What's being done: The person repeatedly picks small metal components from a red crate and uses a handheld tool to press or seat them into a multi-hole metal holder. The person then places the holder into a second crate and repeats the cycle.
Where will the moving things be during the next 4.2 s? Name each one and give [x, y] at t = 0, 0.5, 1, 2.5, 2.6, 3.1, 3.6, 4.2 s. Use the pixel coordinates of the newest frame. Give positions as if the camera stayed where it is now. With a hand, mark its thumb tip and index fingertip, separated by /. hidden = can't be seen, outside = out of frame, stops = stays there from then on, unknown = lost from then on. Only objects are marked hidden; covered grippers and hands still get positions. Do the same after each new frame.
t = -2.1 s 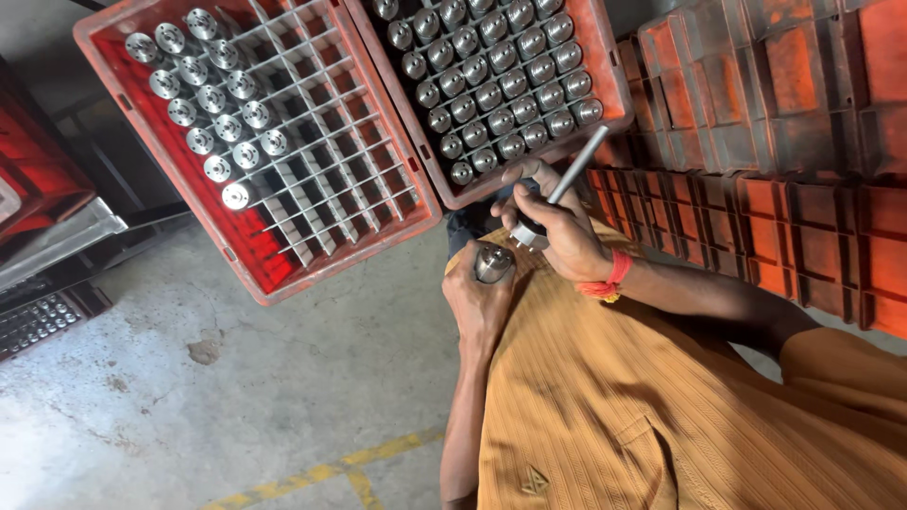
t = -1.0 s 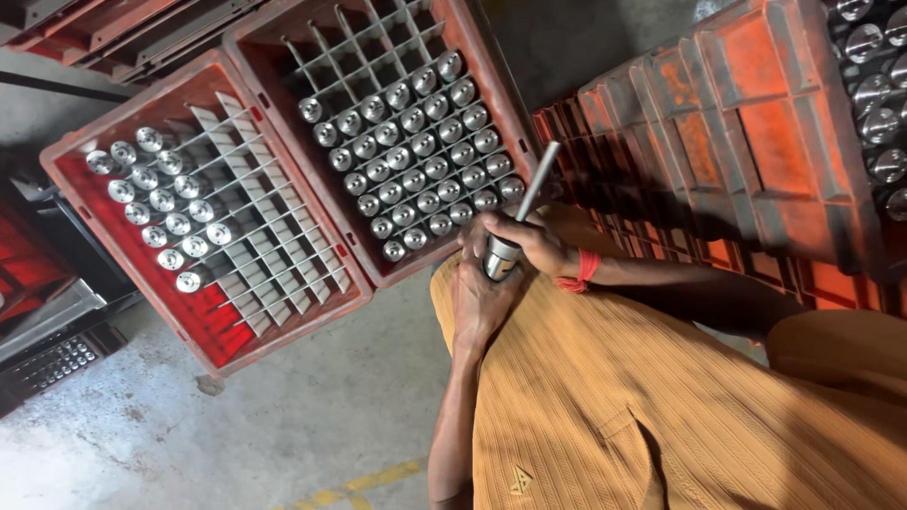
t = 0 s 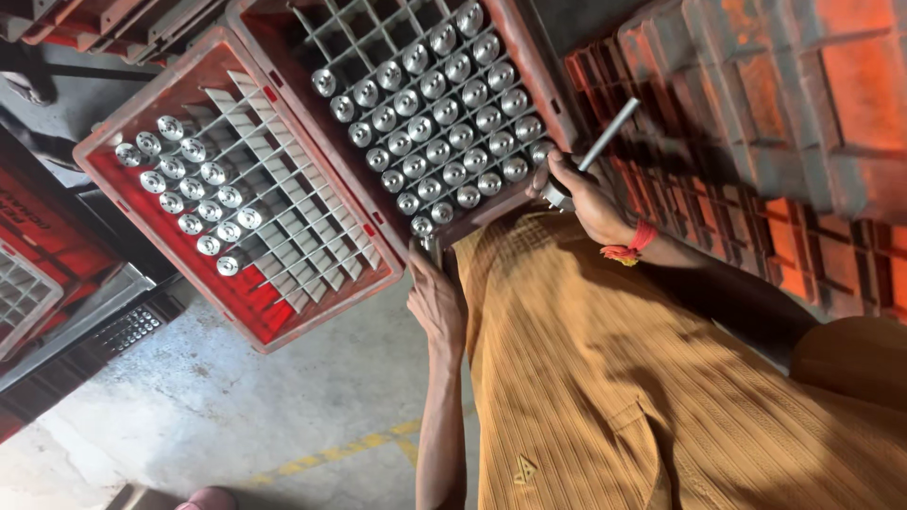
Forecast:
long-handled metal pin tool: [585, 162] [576, 180] [514, 195] [535, 197] [537, 195] [539, 210] [547, 189] [530, 201]
multi-hole steel cylinder: [429, 251] [420, 267] [482, 252] [509, 257] [509, 251] [509, 262] [482, 266] [501, 253]
left hand: [443, 258]/[415, 246] [436, 256]/[427, 251] [510, 251]/[484, 242] [540, 261]/[520, 256] [533, 251]/[507, 245] [533, 271]/[522, 251] [496, 262]/[485, 253] [528, 258]/[500, 254]
right hand: [555, 155]/[544, 183] [551, 168]/[531, 189] [478, 197]/[472, 203] [496, 210]/[495, 220] [501, 197]/[495, 202] [495, 208]/[502, 222] [502, 193]/[490, 200] [489, 212]/[484, 223]

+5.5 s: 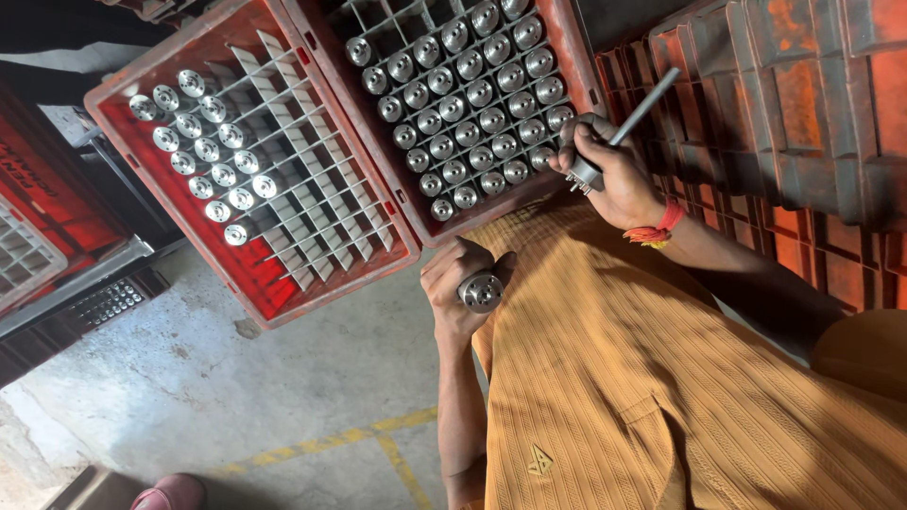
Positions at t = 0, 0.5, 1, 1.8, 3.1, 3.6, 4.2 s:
long-handled metal pin tool: [618, 136] [610, 141] [602, 146] [582, 167] stops
multi-hole steel cylinder: [480, 292] [485, 293] [469, 248] [396, 213] [392, 232] [440, 270] [461, 282]
left hand: [514, 256]/[486, 263] [524, 254]/[496, 264] [496, 241]/[475, 233] [407, 213]/[383, 190] [393, 238]/[384, 209] [442, 302]/[449, 248] [468, 316]/[472, 259]
right hand: [580, 130]/[572, 138] [572, 134]/[561, 144] [565, 141]/[554, 152] [551, 163]/[544, 166] [551, 165]/[540, 170] stops

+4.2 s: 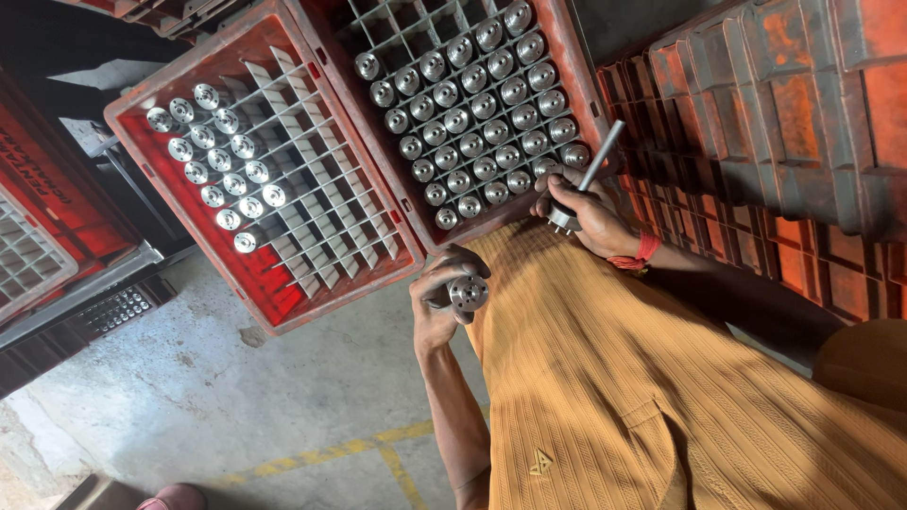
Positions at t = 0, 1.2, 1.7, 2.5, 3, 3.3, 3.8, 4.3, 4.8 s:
long-handled metal pin tool: [587, 180] [597, 176] [561, 194] [627, 118] [645, 153] [571, 163] [534, 173] [541, 174] [664, 84]
multi-hole steel cylinder: [466, 292] [491, 262] [513, 251] [388, 51] stops
multi-hole steel cylinder: [245, 242] [245, 242] [245, 242] [245, 242] [245, 242] [246, 236] [385, 222] [516, 219] [424, 60]
left hand: [473, 325]/[477, 268] [496, 282]/[497, 243] [530, 250]/[519, 233] [387, 64]/[372, 23] [312, 222]/[283, 209] [264, 220]/[242, 221] [423, 207]/[410, 213] [543, 222]/[522, 184] [438, 80]/[397, 42]
right hand: [554, 180]/[543, 187] [562, 170]/[549, 183] [516, 200]/[508, 196] [596, 109]/[588, 110] [663, 115]/[631, 131] [543, 159]/[531, 176] [506, 175]/[494, 176] [502, 182]/[489, 183] [641, 62]/[632, 68]

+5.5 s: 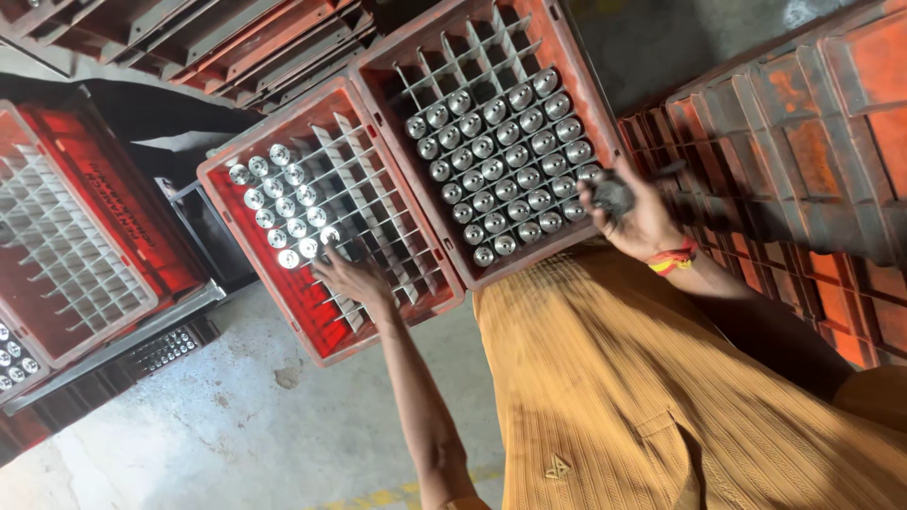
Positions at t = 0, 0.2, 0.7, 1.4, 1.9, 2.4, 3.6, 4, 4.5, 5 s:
long-handled metal pin tool: [631, 188] [591, 200] [562, 210] [587, 183] [633, 175] [825, 59] [638, 200] [633, 208] [600, 245] [636, 163]
multi-hole steel cylinder: [329, 237] [329, 237] [441, 244] [567, 230] [599, 218] [521, 252] [533, 316] [544, 303] [557, 284] [527, 274]
left hand: [355, 239]/[319, 238] [349, 231]/[317, 230] [466, 229]/[456, 248] [575, 247]/[563, 227] [586, 235]/[576, 216] [529, 260]/[515, 251] [562, 291]/[537, 294] [561, 285]/[544, 285] [565, 295]/[551, 269] [552, 274]/[533, 255]
right hand: [626, 157]/[609, 183] [565, 200]/[553, 216] [530, 216]/[527, 213] [551, 190]/[542, 184] [587, 175]/[580, 169] [777, 38]/[768, 42] [598, 202]/[593, 189] [589, 209]/[582, 193] [553, 239]/[552, 231] [597, 165]/[591, 155]

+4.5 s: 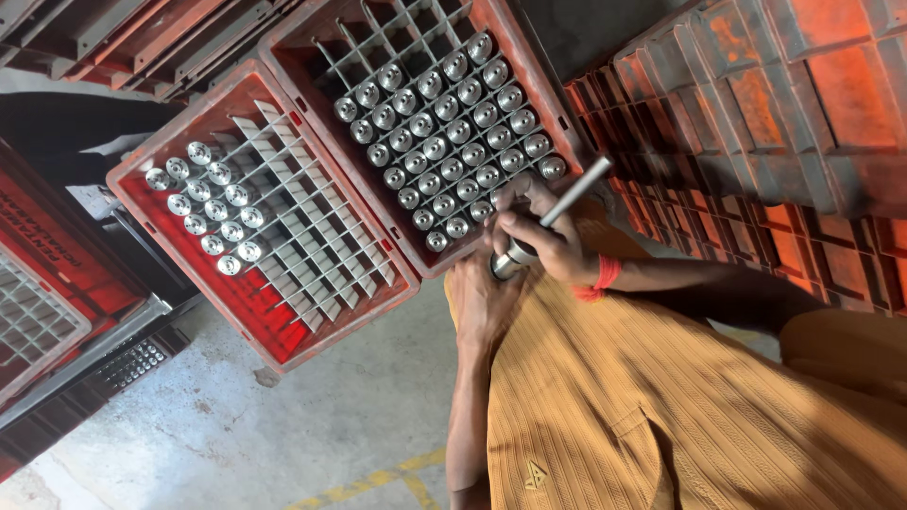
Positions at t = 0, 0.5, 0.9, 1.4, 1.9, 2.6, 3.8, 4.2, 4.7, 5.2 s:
long-handled metal pin tool: [550, 217] [583, 126] [580, 161] [584, 154] [611, 148] [576, 181] [530, 187] [545, 184] [655, 61] [606, 127]
multi-hole steel cylinder: [506, 264] [476, 255] [465, 273] [476, 249] [411, 57] stops
multi-hole steel cylinder: [249, 251] [249, 251] [249, 251] [249, 251] [249, 251] [249, 248] [485, 243] [513, 224] [426, 87] [439, 33]
left hand: [523, 270]/[506, 245] [508, 250]/[488, 231] [492, 263]/[476, 260] [505, 240]/[490, 238] [410, 62]/[403, 33] [276, 237]/[232, 240] [506, 236]/[487, 226] [527, 233]/[510, 218] [444, 89]/[398, 75] [405, 138]/[388, 117]
right hand: [502, 216]/[501, 207] [543, 132]/[537, 122] [551, 156]/[531, 156] [552, 155]/[537, 156] [585, 140]/[568, 140] [544, 204]/[528, 185] [516, 238]/[498, 191] [534, 233]/[512, 194] [607, 104]/[612, 81] [573, 168]/[570, 145]

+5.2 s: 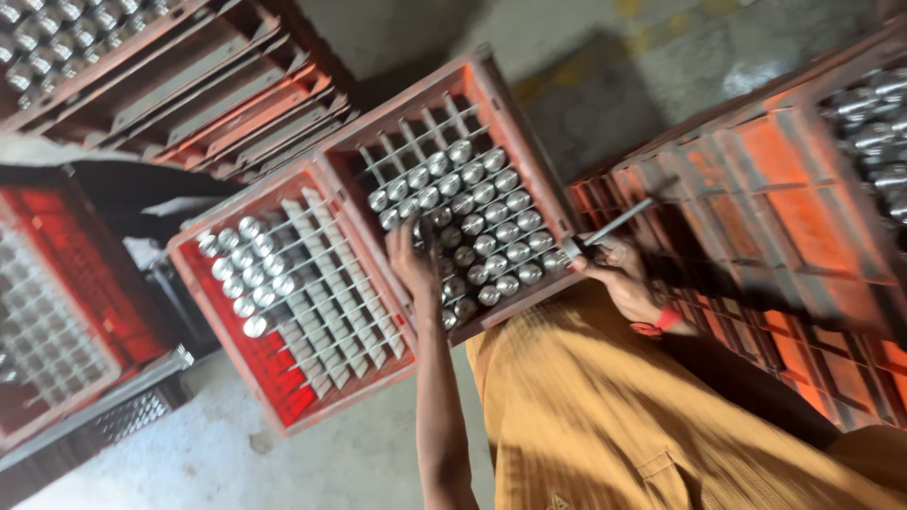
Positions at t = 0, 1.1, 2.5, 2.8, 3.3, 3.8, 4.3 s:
long-handled metal pin tool: [607, 229] [509, 286] [670, 230] [638, 259] [598, 276] [554, 298] [520, 269]
multi-hole steel cylinder: [254, 327] [431, 347] [463, 197] [479, 140] [487, 136] stops
multi-hole steel cylinder: [282, 285] [282, 285] [282, 285] [282, 285] [282, 285] [282, 294] [475, 318]
left hand: [427, 227]/[415, 209] [458, 334]/[449, 343] [470, 197]/[450, 183] [466, 170]/[468, 150] [321, 312]/[289, 303] [302, 295]/[270, 291] [496, 315]/[480, 309]
right hand: [577, 262]/[574, 242] [501, 329]/[493, 300] [625, 262]/[634, 230] [601, 291]/[605, 262] [569, 313]/[571, 285] [535, 338]/[533, 310] [506, 314]/[499, 284]

